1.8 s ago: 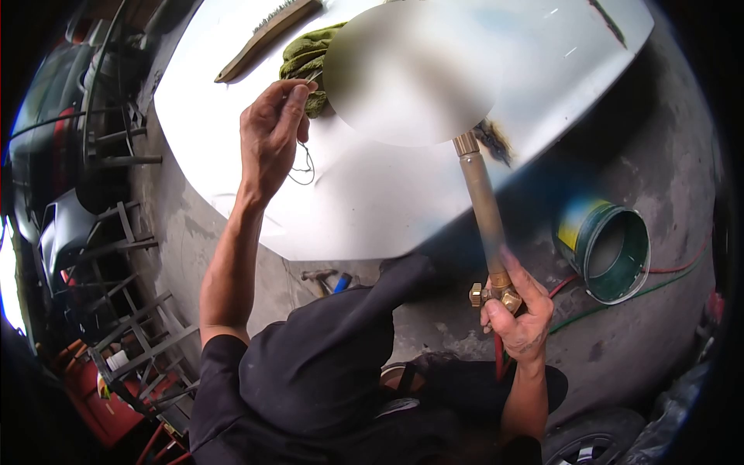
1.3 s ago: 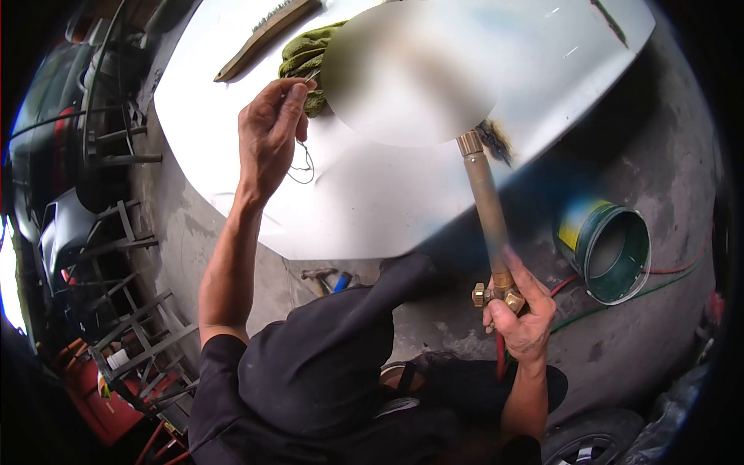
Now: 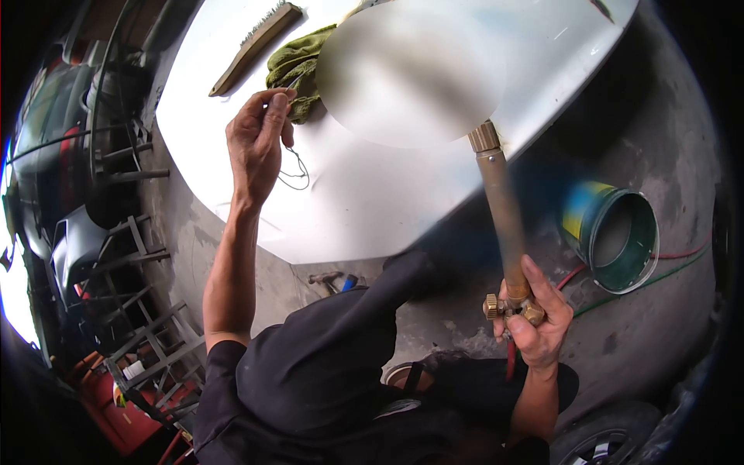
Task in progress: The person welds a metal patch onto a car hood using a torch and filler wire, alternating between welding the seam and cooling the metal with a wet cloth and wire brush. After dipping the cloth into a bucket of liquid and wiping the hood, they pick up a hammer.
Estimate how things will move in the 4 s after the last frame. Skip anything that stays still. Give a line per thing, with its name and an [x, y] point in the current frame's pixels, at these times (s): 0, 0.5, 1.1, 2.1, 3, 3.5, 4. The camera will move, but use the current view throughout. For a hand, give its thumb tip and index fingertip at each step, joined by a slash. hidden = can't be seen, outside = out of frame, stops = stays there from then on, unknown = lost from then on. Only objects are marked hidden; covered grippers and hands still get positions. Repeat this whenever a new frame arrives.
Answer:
brass welding torch: [501, 200] [480, 200] [477, 196] [476, 198] [477, 194] [478, 193] [475, 186]
right hand: [510, 321]/[523, 254] [497, 302]/[501, 240] [494, 293]/[497, 233] stops

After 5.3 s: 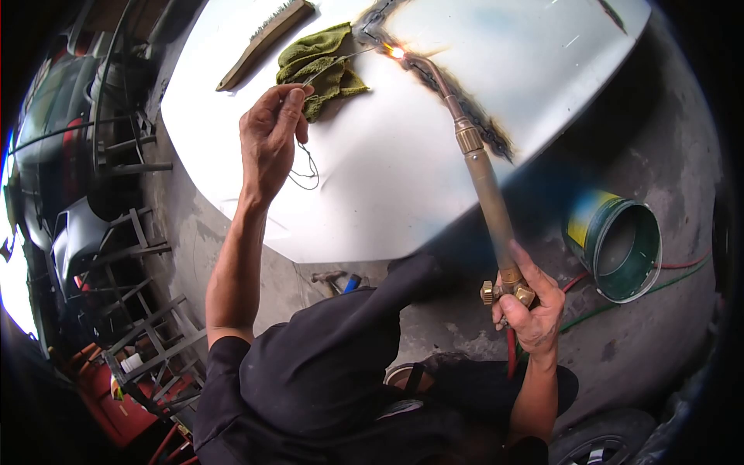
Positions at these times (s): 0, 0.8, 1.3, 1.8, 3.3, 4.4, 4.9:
brass welding torch: [487, 192] [487, 191] [487, 191] [487, 190] hidden [649, 236] [656, 277]
thin filler wire: [306, 151] [307, 151] [306, 151] [307, 150] [306, 150] hidden [635, 180]
left hand: [299, 90]/[309, 92] [300, 89]/[310, 92] [299, 89]/[310, 91] [300, 88]/[311, 90] [299, 87]/[310, 90] [504, 251]/[502, 247] [333, 78]/[316, 45]

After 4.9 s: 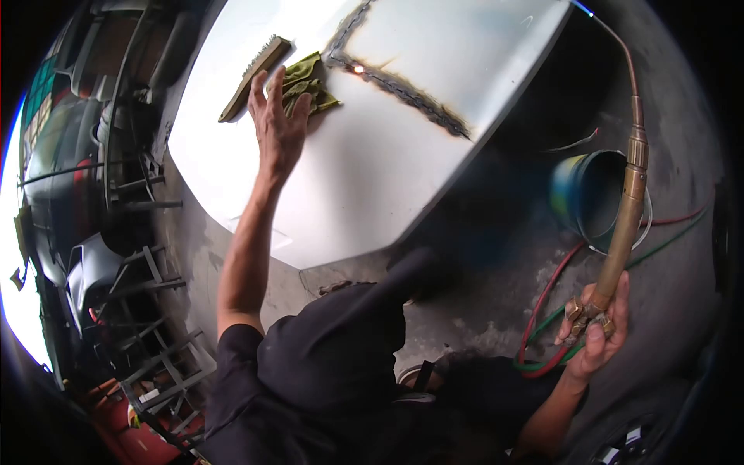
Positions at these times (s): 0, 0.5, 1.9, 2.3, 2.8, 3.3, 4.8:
brass welding torch: [632, 198] [660, 221] [671, 205] [669, 209] [669, 210] [676, 223] [701, 263]
green cloth: [308, 84] [300, 62] [374, 162] [374, 162] [374, 162] [374, 162] [538, 321]
wooden wire brush: [252, 77] [252, 77] [341, 89] [298, 76] [320, 76] [268, 104] [268, 104]
left hand: [307, 96]/[291, 71] [292, 71]/[289, 62] [315, 123]/[309, 100] [283, 106]/[279, 98] [300, 107]/[291, 97] [363, 185]/[366, 143] [532, 313]/[536, 284]
right hand: [598, 328]/[623, 266] [611, 347]/[639, 289] [617, 345]/[646, 286] [618, 346]/[646, 287] [619, 349]/[644, 289] [619, 355]/[649, 300] [629, 385]/[660, 331]

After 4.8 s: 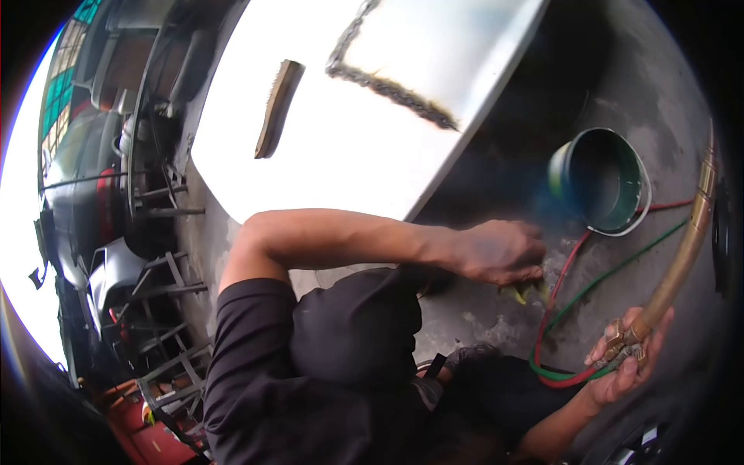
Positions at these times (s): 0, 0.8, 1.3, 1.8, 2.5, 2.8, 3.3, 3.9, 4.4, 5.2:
brass welding torch: [700, 215] [713, 282] [714, 263] [713, 275] [702, 291] [706, 274] [700, 251] [683, 202] [687, 199] [688, 259]
green cloth: [525, 288] hidden hidden hidden [623, 196] [609, 203] [542, 189] [437, 112] [440, 108] [469, 167]
left hand: [526, 288]/[530, 260] [582, 208]/[586, 198] [584, 208]/[593, 214] [599, 207]/[589, 199] [622, 191]/[611, 180] [628, 207]/[630, 172] [522, 209]/[544, 200] [438, 140]/[456, 131] [446, 135]/[464, 132] [475, 188]/[489, 176]
right hand: [635, 360]/[666, 300] [648, 388]/[683, 334] [650, 375]/[685, 319] [646, 381]/[681, 327] [644, 379]/[680, 325] [640, 375]/[674, 324] [636, 360]/[665, 314] [634, 325]/[658, 276] [635, 330]/[659, 277] [642, 346]/[664, 302]

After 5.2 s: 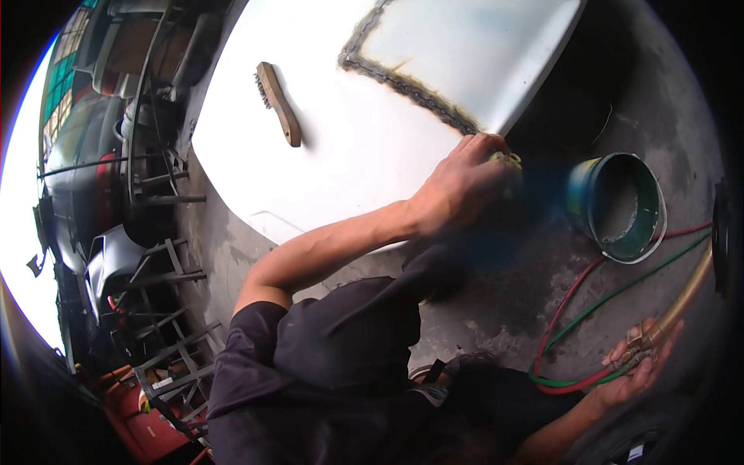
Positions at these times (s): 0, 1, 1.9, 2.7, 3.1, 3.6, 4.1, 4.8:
brass welding torch: [697, 277] [697, 302] [693, 303] [690, 310] [691, 303] [695, 301] [690, 301] [694, 295]
green cloth: [505, 169] [517, 251] [372, 64] [503, 196] [460, 118] [470, 136] [480, 153] [479, 164]
left hand: [498, 190]/[515, 179] [496, 254]/[523, 250] [369, 59]/[372, 59] [492, 217]/[508, 203] [453, 131]/[460, 117] [492, 225]/[519, 217] [473, 184]/[483, 160] [489, 211]/[509, 202]
right hand: [650, 359]/[672, 317] [656, 369]/[677, 328] [651, 372]/[672, 332] stops

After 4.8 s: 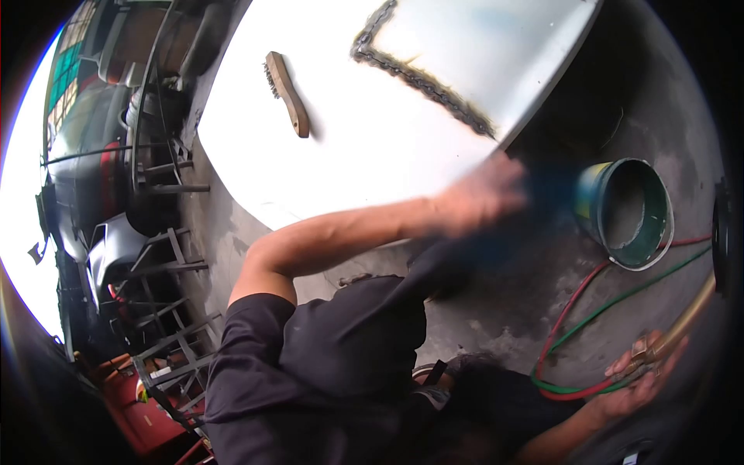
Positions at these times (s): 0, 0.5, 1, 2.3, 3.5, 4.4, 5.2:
brass welding torch: [702, 296] [704, 289] [714, 260] hidden [659, 155] [624, 171] [470, 156]
thin filler wire: [617, 124] [617, 124] [617, 124] [617, 124] [346, 183] [298, 136] [303, 125]
green cloth: [488, 155] [487, 162] [426, 124] [368, 134] stops
left hand: [499, 201]/[520, 193] [476, 180]/[498, 167] [428, 141]/[432, 122] [569, 156]/[583, 139] [352, 152]/[362, 137] [283, 116]/[304, 116] [288, 104]/[307, 108]
right hand: [654, 374]/[678, 332] [648, 375]/[675, 333] [646, 370]/[676, 323] [642, 399]/[677, 359] [605, 329]/[648, 256] [554, 374]/[607, 293] [489, 291]/[495, 220]

